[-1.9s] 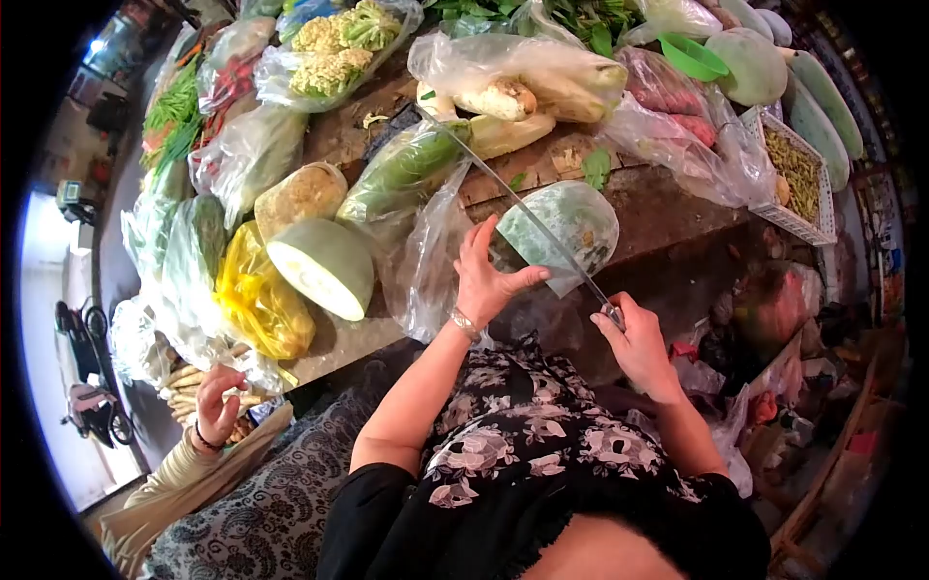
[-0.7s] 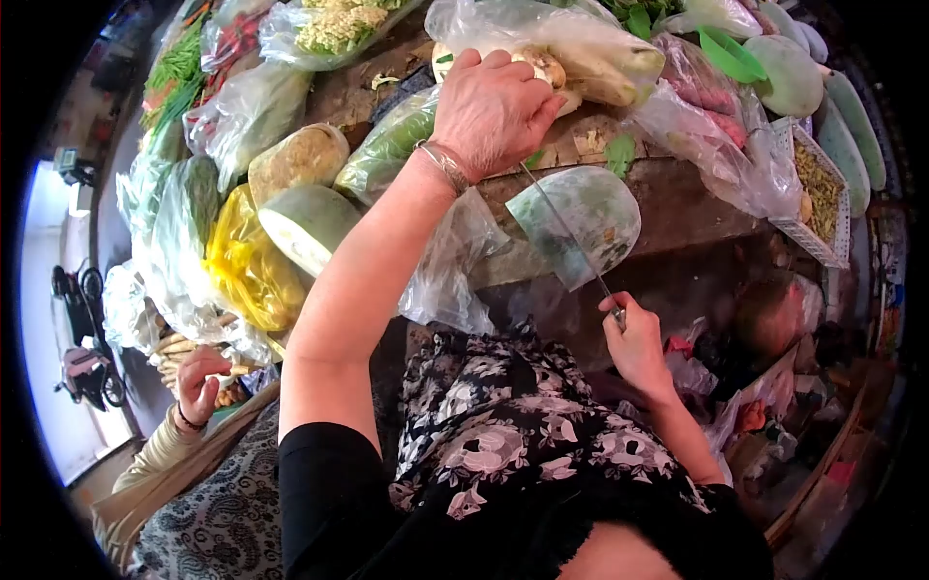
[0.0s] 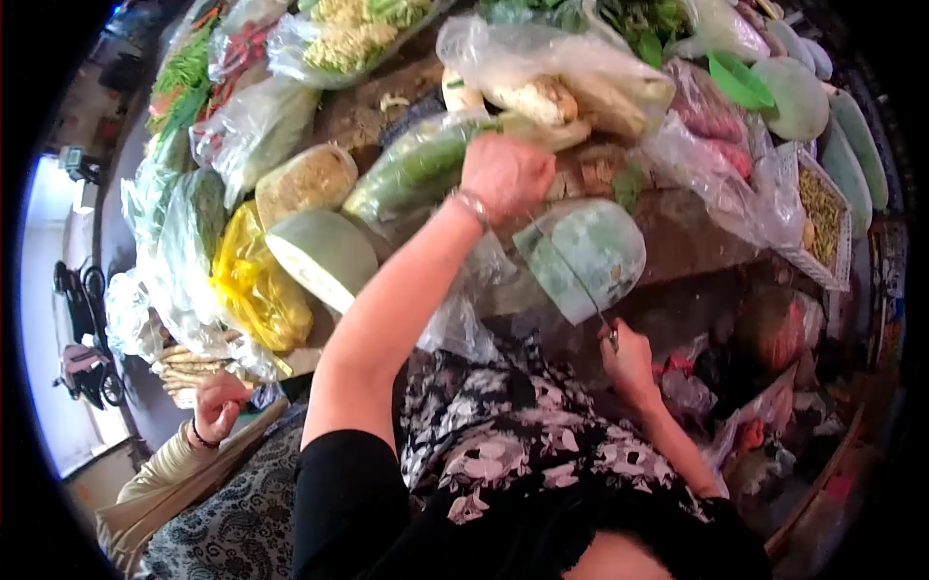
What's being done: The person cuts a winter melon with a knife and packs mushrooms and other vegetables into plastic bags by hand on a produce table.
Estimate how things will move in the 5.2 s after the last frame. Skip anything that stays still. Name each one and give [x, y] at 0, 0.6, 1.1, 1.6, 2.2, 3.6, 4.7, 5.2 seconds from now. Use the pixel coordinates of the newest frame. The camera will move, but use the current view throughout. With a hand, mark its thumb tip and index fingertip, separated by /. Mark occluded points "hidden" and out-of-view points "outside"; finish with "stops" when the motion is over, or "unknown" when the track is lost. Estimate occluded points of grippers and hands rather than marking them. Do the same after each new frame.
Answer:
long kitchen knife: [570, 270] [581, 278] [582, 286] [579, 280] [592, 301] [573, 267] [663, 326] [688, 286]
small winter melon end piece: [585, 257] [585, 257] [585, 257] [585, 257] [585, 257] [614, 242] [606, 218] [606, 219]
left hand: [551, 162]/[533, 167] [569, 181]/[547, 193] [557, 203]/[544, 212] [563, 191]/[547, 198] [576, 328]/[572, 286] [633, 296]/[645, 263] [630, 255]/[632, 220] [631, 257]/[632, 216]
right hand: [602, 335]/[610, 331] [617, 352]/[619, 340] [623, 365]/[625, 346] [614, 349]/[621, 341] [604, 346]/[611, 343] [619, 366]/[621, 363] [673, 404]/[673, 396] [710, 359]/[717, 348]

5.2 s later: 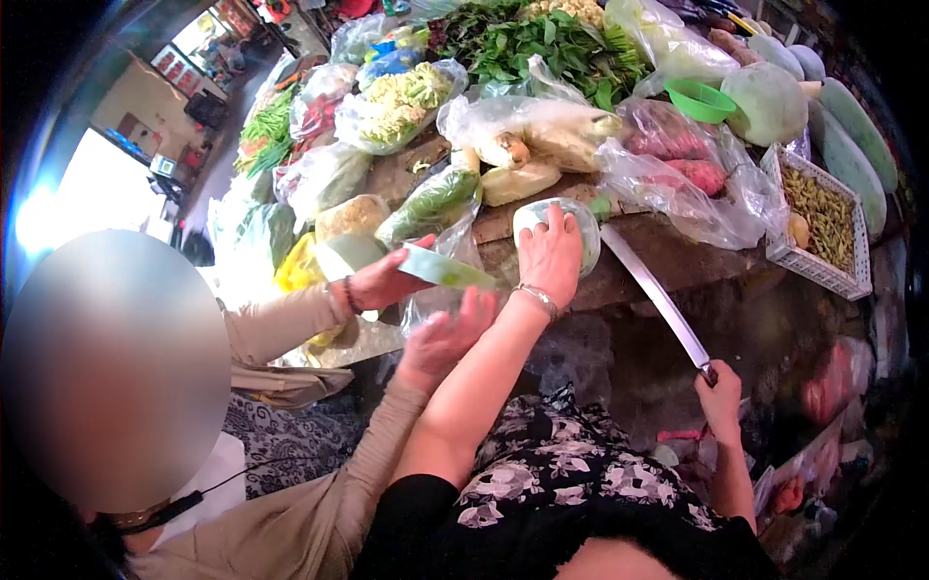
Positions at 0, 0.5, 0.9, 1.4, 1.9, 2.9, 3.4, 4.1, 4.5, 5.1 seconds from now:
long kitchen knife: [663, 302] [664, 288] [670, 279] [650, 250] [668, 251] [645, 309] [597, 271] stops
left hand: [573, 260]/[564, 223] [561, 273]/[554, 230] [576, 268]/[571, 225] [571, 273]/[568, 229] [569, 277]/[569, 229] [559, 255]/[548, 197] [561, 278]/[560, 223] [521, 393]/[529, 383] [511, 396]/[520, 387] [394, 435]/[402, 426]
right hand: [700, 380]/[709, 369] [717, 344]/[726, 326] [720, 338]/[729, 324] [681, 286]/[689, 271] [661, 308]/[669, 283] [731, 342]/[735, 325] [644, 276]/[650, 256] [621, 385]/[616, 378] [568, 390]/[562, 384] [426, 427]/[423, 421]

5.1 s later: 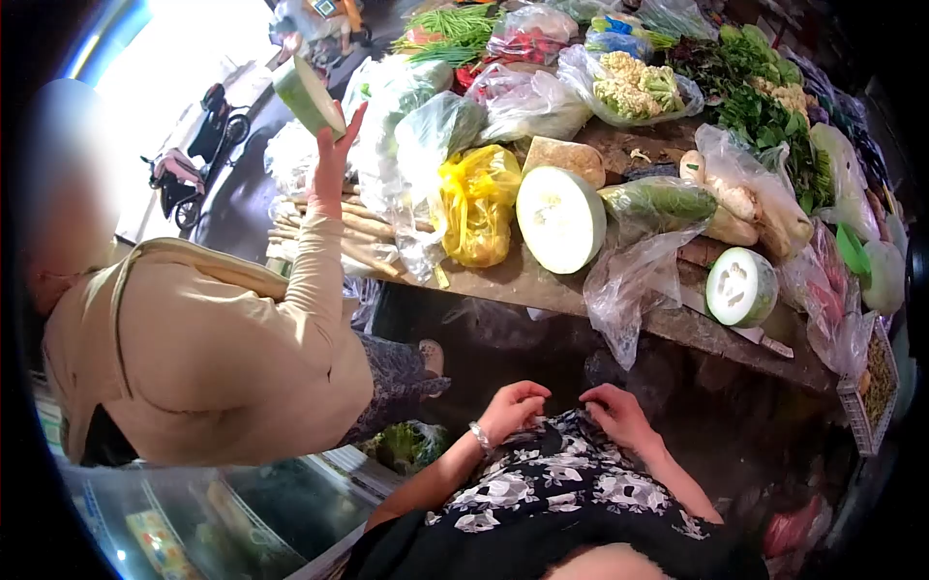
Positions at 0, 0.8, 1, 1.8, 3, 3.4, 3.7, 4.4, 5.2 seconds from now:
yellow bag of mushrooms: [478, 206] [483, 200] [481, 196] [462, 207] [445, 196] [457, 211] [457, 226] [463, 213] [461, 216]
left hand: [541, 401]/[549, 395] [460, 191]/[448, 177] [456, 200]/[455, 201] [404, 246]/[403, 242] [432, 201]/[439, 185] [426, 282]/[426, 274] [409, 261]/[406, 270] [416, 241]/[414, 234] [402, 231]/[422, 230]
right hand: [591, 406]/[586, 400] [559, 295]/[551, 288] [563, 231]/[553, 225] [509, 117]/[505, 118] [482, 239]/[474, 239] [453, 159]/[456, 151] [463, 174]/[490, 176] [470, 155]/[466, 161] [457, 159]/[461, 172]

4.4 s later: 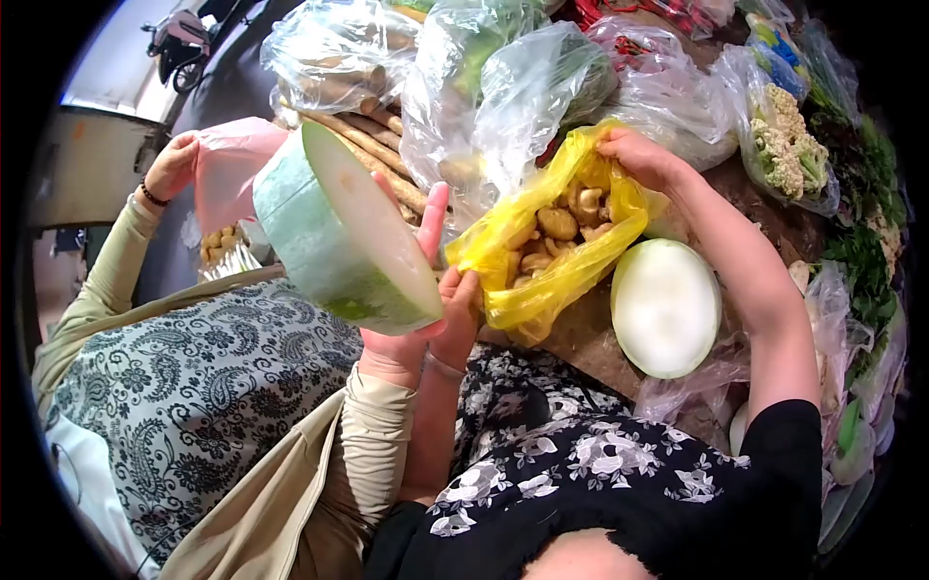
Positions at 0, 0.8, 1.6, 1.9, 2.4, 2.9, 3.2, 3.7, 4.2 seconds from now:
cloudy plastic bag of celtuce: [662, 93] [662, 93] [662, 93] [662, 93] [662, 93] [662, 93] [663, 124] [682, 133] [682, 137]
left hand: [484, 275]/[482, 263] [465, 251]/[492, 246] [481, 334]/[495, 298] [495, 349]/[509, 333] [540, 342]/[550, 329] [511, 358]/[532, 342] [497, 356]/[514, 338] [508, 343]/[527, 328] [473, 243]/[486, 226]
right hand: [593, 153]/[580, 152] [580, 165]/[576, 182] [594, 207]/[574, 181] [614, 257]/[608, 252] [620, 258]/[611, 245] [646, 160]/[639, 126] [703, 171]/[703, 156] [729, 196]/[724, 184] [731, 162]/[751, 123]

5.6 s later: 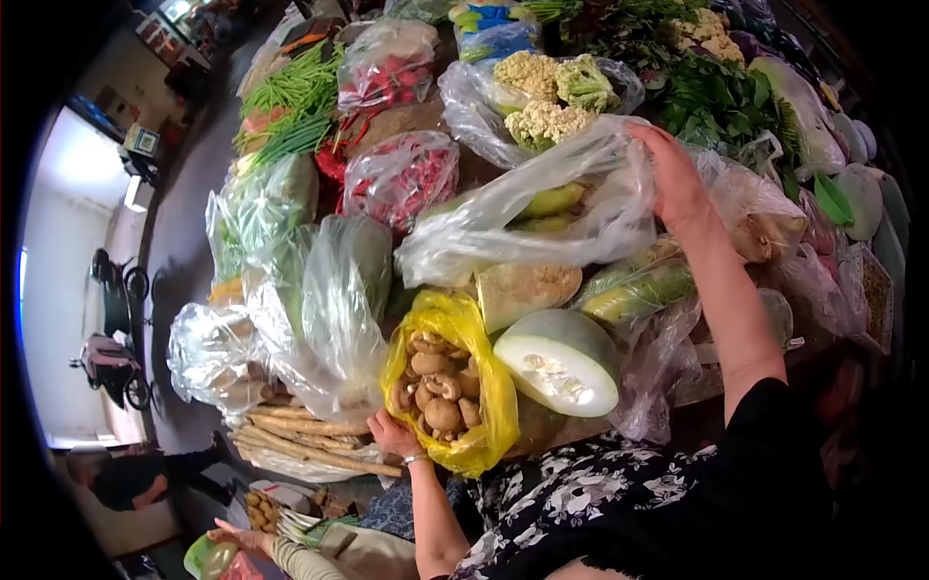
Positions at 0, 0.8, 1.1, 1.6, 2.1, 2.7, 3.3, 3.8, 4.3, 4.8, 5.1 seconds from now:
clear plastic bag of celtuce: [643, 307] [643, 307] [648, 307] [678, 319] [703, 327] [715, 342] [687, 318] [664, 276] [654, 295] [672, 308] [675, 285]
thick green celtuce stalk: [639, 283] [639, 283] [639, 283] [639, 283] [639, 283] [644, 297] [649, 310] [644, 300] [639, 290] [676, 294] [728, 265]
left hand: [391, 414]/[386, 408] [405, 424]/[403, 406] [568, 407]/[573, 391] [674, 394]/[680, 353] [681, 384]/[674, 351] [689, 325]/[687, 320] [668, 318]/[666, 312] [676, 378]/[682, 357] [611, 333]/[609, 335] [587, 299]/[586, 301] [636, 305]/[651, 272]
right hand: [633, 128]/[609, 126] [670, 305]/[661, 261] [696, 315]/[702, 313] [770, 338]/[755, 317] [806, 312]/[794, 284] [824, 319]/[820, 319] [726, 325]/[721, 313] [646, 305]/[644, 289] [691, 334]/[678, 291] [721, 334]/[713, 278] [756, 306]/[749, 246]

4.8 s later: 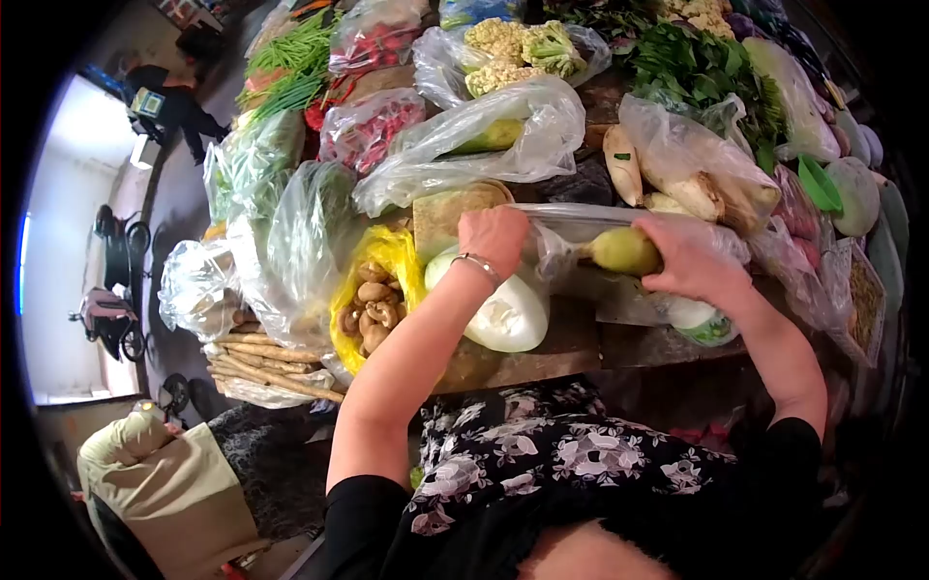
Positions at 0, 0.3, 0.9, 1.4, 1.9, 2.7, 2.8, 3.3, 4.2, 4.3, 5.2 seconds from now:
cloudy plastic bag of celtuce: [476, 146] [476, 146] [476, 146] [476, 146] [476, 146] [447, 146] [435, 149] [444, 152] [469, 144] stops
clear plastic bag of celtuce: [610, 258] [607, 231] [605, 215] [627, 224] [627, 224] [627, 224] [627, 224] [627, 224] [603, 231] [604, 236] [616, 219]
thick green celtuce stalk: [624, 251] [678, 223] [695, 202] [764, 287] [746, 318] [510, 118] [486, 114] [472, 139] stops
yellow-green celtuce stalk: hidden hidden [615, 285] [615, 285] [615, 285] [615, 285] [615, 285] [611, 285] [604, 284] [607, 284] [635, 257]
left hand: [506, 233]/[508, 237] [543, 236]/[563, 206] [523, 255]/[535, 237] [641, 373]/[657, 354] [576, 298]/[581, 284] [399, 204]/[405, 195] [400, 213]/[399, 211] [392, 222]/[400, 215] [574, 325]/[586, 312] [581, 321]/[593, 311] [614, 282]/[624, 236]
right hand: [648, 282]/[640, 222] [682, 249]/[676, 187] [767, 181]/[735, 150] [827, 294]/[813, 267] [813, 312]/[792, 274] [464, 118]/[501, 87] [431, 114]/[475, 88] [486, 135]/[494, 109] [634, 291]/[636, 272] [640, 300]/[639, 282] [659, 268]/[670, 232]

